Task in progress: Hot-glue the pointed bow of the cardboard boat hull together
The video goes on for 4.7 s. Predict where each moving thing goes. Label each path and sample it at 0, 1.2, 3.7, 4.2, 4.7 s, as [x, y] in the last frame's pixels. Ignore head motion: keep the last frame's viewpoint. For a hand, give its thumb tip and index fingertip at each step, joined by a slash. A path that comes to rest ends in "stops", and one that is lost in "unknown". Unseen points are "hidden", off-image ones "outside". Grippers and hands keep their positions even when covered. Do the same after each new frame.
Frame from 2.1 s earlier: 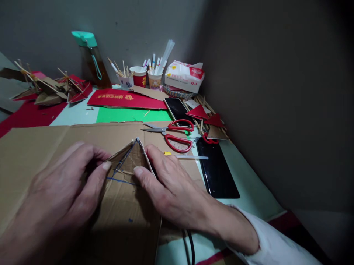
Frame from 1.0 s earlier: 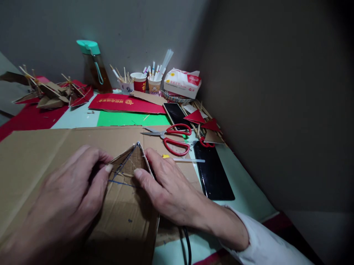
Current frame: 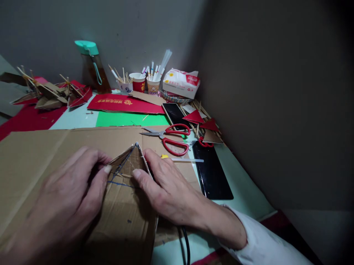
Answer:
cardboard boat hull: [122, 216] [122, 216] hidden hidden [69, 264]

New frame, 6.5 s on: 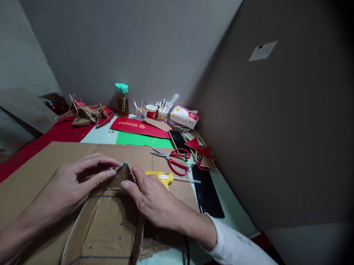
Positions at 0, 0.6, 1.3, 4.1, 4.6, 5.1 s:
cardboard boat hull: [106, 228] [103, 246] [90, 262] [82, 227] stops
left hand: [117, 170]/[120, 167] [118, 174]/[122, 174] [117, 172]/[119, 171] [38, 168]/[47, 170] unknown
right hand: [122, 183]/[124, 185] [121, 197]/[122, 194] [117, 186]/[125, 187] [175, 186]/[172, 192] [176, 180]/[175, 191] [157, 191]/[170, 192]

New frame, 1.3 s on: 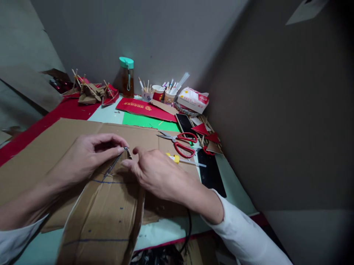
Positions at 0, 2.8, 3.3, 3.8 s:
cardboard boat hull: [105, 221] [96, 193] stops
left hand: [126, 148]/[127, 149] [50, 139]/[59, 143] unknown
right hand: [126, 161]/[133, 163] [182, 165]/[178, 170] [183, 160]/[182, 170] [163, 169]/[175, 171]

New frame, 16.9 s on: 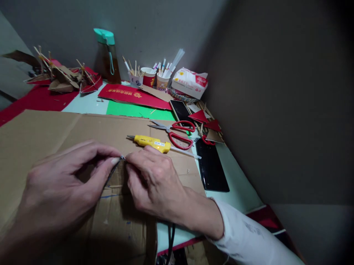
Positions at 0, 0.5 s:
left hand: [111, 155]/[114, 153] [127, 146]/[131, 150]
right hand: [132, 168]/[127, 179] [134, 155]/[133, 157]

